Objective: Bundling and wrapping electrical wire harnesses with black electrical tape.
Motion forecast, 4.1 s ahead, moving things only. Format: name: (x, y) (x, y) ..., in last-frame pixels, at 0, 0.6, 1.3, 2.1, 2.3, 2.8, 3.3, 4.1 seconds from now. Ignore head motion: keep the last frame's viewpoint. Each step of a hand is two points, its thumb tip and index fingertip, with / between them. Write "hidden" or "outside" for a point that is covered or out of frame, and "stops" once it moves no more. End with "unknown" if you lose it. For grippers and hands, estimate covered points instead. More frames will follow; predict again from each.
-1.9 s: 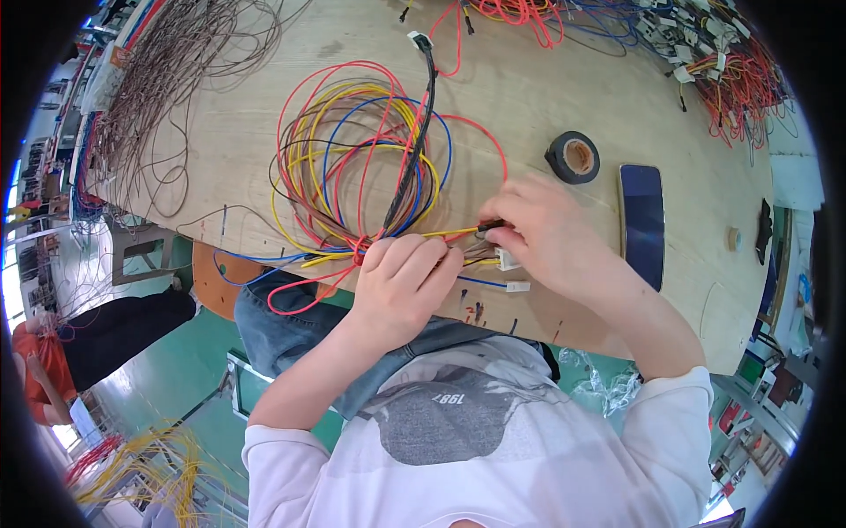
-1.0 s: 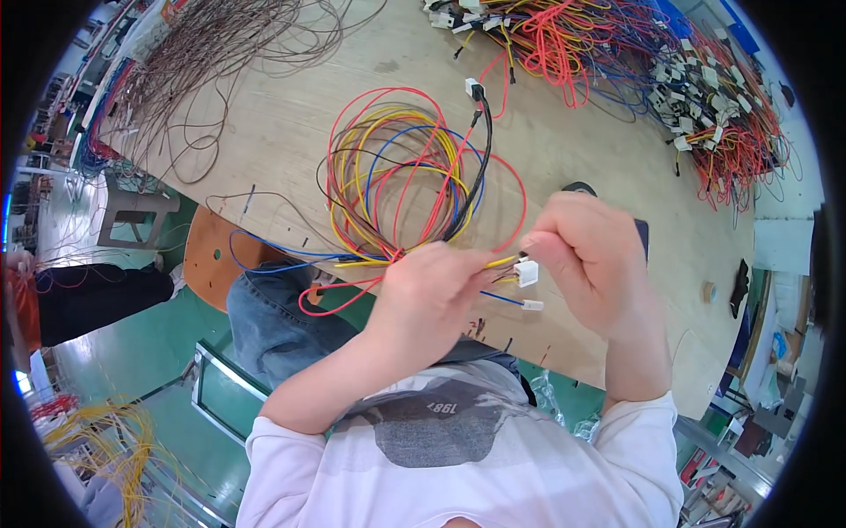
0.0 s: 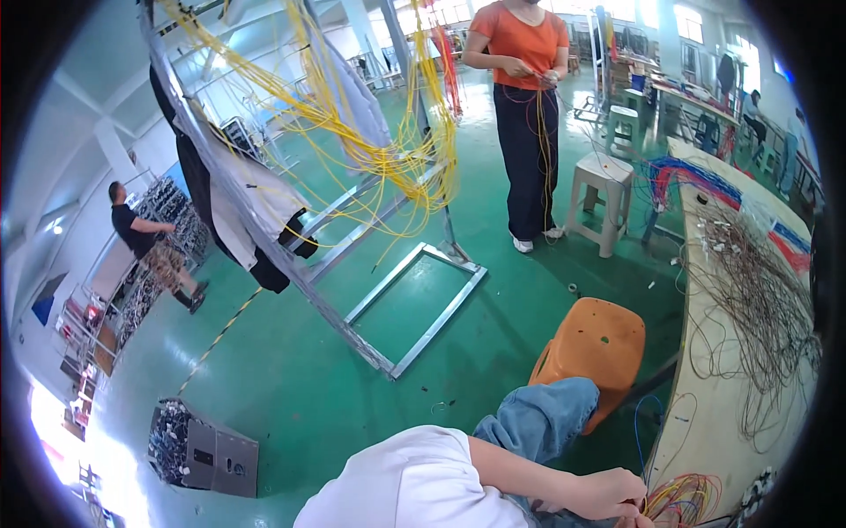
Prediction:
left hand: (631, 515)/(628, 508) (634, 513)/(629, 508) (634, 508)/(626, 502) (620, 513)/(619, 508) (617, 522)/(617, 518) (625, 520)/outside outside/(713, 523) unknown
right hand: (632, 514)/(630, 515) (626, 515)/(638, 511) (627, 508)/(635, 509) (628, 527)/outside outside outside outside outside

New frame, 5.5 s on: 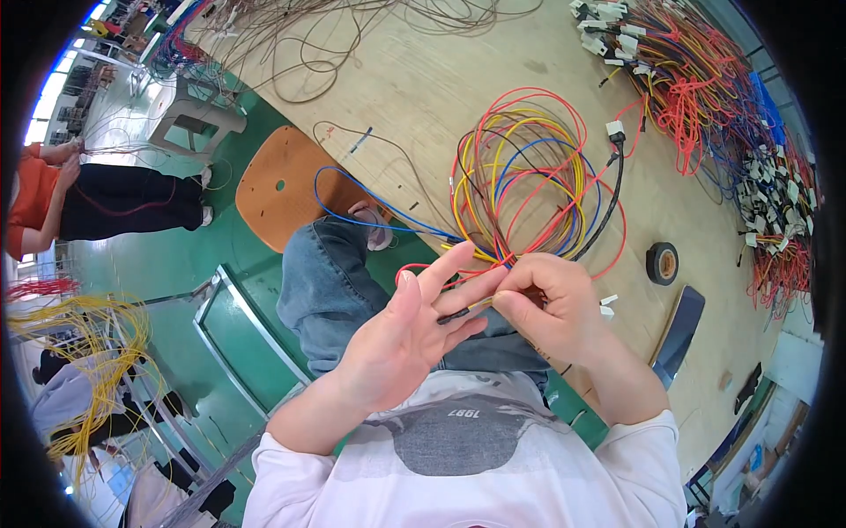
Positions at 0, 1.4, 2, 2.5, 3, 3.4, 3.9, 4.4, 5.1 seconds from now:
roll of black electrical tape: (662, 263) (662, 263) (662, 263) (658, 261) (509, 345) (499, 335) (497, 342) (496, 337) (470, 291)
left hand: (404, 263)/(470, 248) (458, 323)/(468, 289) (482, 311)/(485, 298) (465, 314)/(466, 317) (479, 328)/(480, 325) (474, 328)/(478, 322) (478, 330)/(480, 324) (482, 342)/(485, 325) (483, 334)/(481, 328)
right hand: (502, 298)/(509, 297) (499, 304)/(504, 298) (498, 306)/(502, 297) (651, 280)/(662, 270) (513, 368)/(528, 345) (500, 359)/(513, 336) (497, 344)/(497, 320) (496, 336)/(499, 306) (477, 289)/(474, 249)

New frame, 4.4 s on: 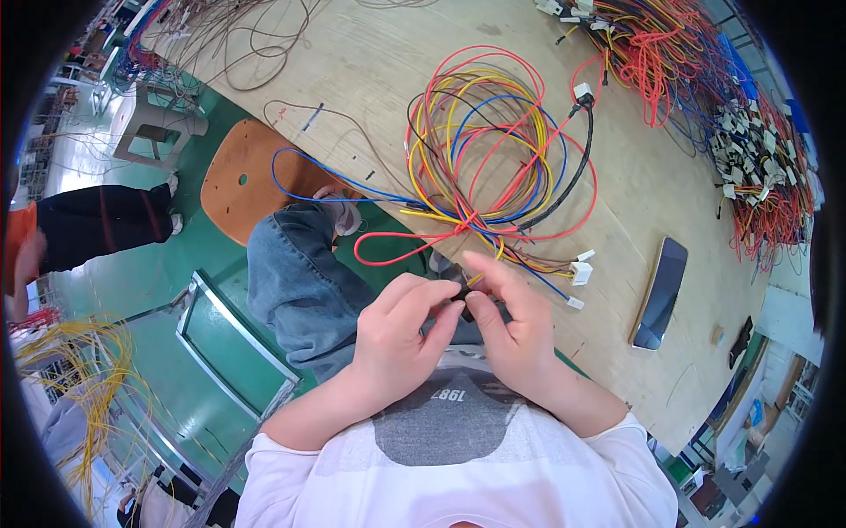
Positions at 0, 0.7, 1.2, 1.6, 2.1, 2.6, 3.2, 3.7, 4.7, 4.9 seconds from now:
coiled multicolor wire harness with black-wrapped branch: (481, 156) (482, 152) (478, 160) (489, 157) (497, 176) (498, 168) (490, 152) (485, 159) (480, 145) (480, 140)
roll of black electrical tape: (469, 304) (436, 257) (532, 326) (518, 316) (597, 248) (647, 197) (642, 202) stops
left hand: (456, 310)/(456, 291) (456, 301)/(452, 294) (518, 286)/(533, 299) (516, 293)/(521, 277) (517, 339)/(493, 343) (449, 275)/(446, 264) (571, 219)/(589, 186) (483, 257)/(496, 229) (458, 253)/(468, 212) (458, 250)/(471, 209)
right hand: (469, 302)/(469, 270) (442, 252)/(435, 213) (554, 323)/(549, 299) (515, 315)/(496, 305) (517, 352)/(517, 357) (622, 202)/(630, 183) (644, 183)/(643, 148) (565, 226)/(573, 193) (498, 255)/(513, 243) (481, 251)/(492, 245)

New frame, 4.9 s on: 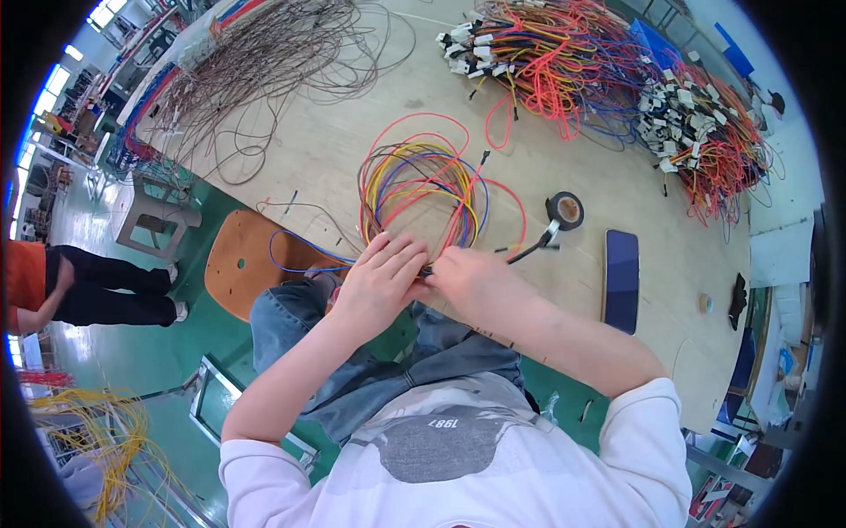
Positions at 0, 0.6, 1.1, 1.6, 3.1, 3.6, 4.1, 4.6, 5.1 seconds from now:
coiled multicolor wire harness with black-wrapped branch: (423, 198) (423, 198) (365, 149) hidden hidden hidden hidden hidden hidden
left hand: (424, 291)/(425, 254) (421, 285)/(422, 251) (366, 191)/(353, 181) (431, 313)/(406, 259) (301, 311)/(283, 302) (283, 317)/(270, 316) (260, 327)/(246, 323) (253, 308)/(242, 297) (269, 265)/(260, 249)
right hand: (440, 286)/(449, 280) (445, 288)/(454, 276) (406, 295)/(403, 279) unknown

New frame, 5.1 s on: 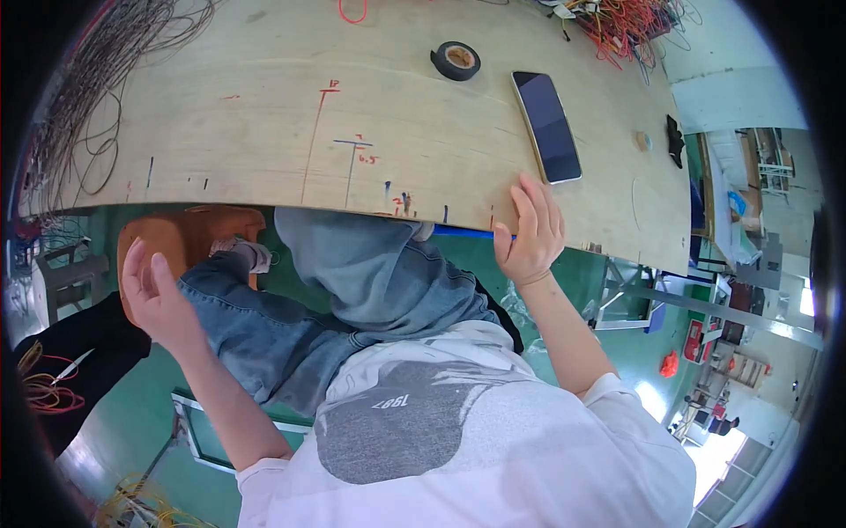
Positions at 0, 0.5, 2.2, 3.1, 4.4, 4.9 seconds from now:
coiled multicolor wire harness with white connectors: hidden hidden hidden (56, 378) (68, 366) (56, 323)
left hand: (154, 258)/(141, 245) (188, 267)/(176, 252) unknown
right hand: (501, 218)/(519, 189) (501, 226)/(518, 199) (415, 201)/(409, 174) (404, 197)/(405, 183) (406, 202)/(405, 173) (412, 218)/(410, 187)

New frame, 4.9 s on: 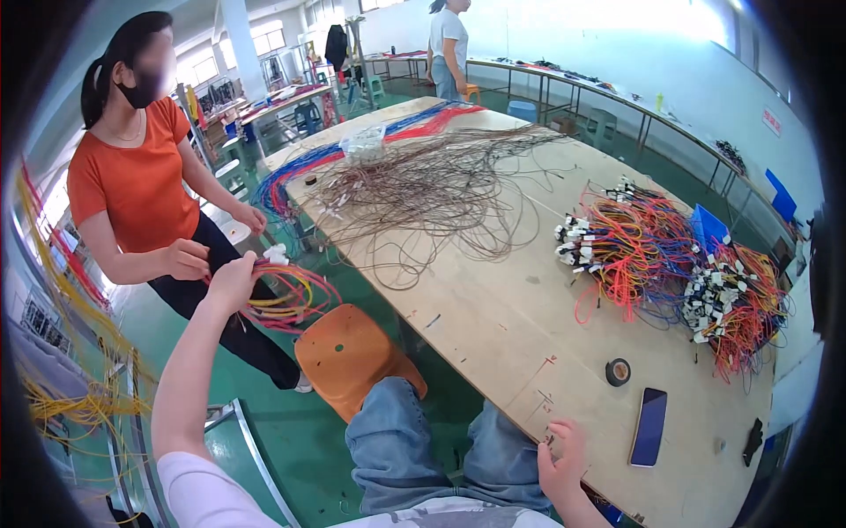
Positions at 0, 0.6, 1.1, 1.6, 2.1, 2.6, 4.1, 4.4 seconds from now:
coiled multicolor wire harness with white connectors: (282, 293) (493, 318) (571, 330) (518, 327) (518, 345) (513, 345) (510, 364) (512, 361)
left hand: (259, 273)/(252, 268) (458, 291)/(486, 256) (544, 383)/(561, 321) (525, 377)/(545, 352) (543, 399)/(550, 378) (534, 394)/(533, 382) (535, 421)/(542, 406) (535, 420)/(535, 408)
right hand: (544, 449)/(555, 431) (556, 410)/(560, 388) (548, 338)/(539, 339) (571, 365)/(558, 372) (570, 383)/(579, 364) (561, 380)/(562, 365) (569, 413)/(568, 403) (565, 413)/(563, 409)

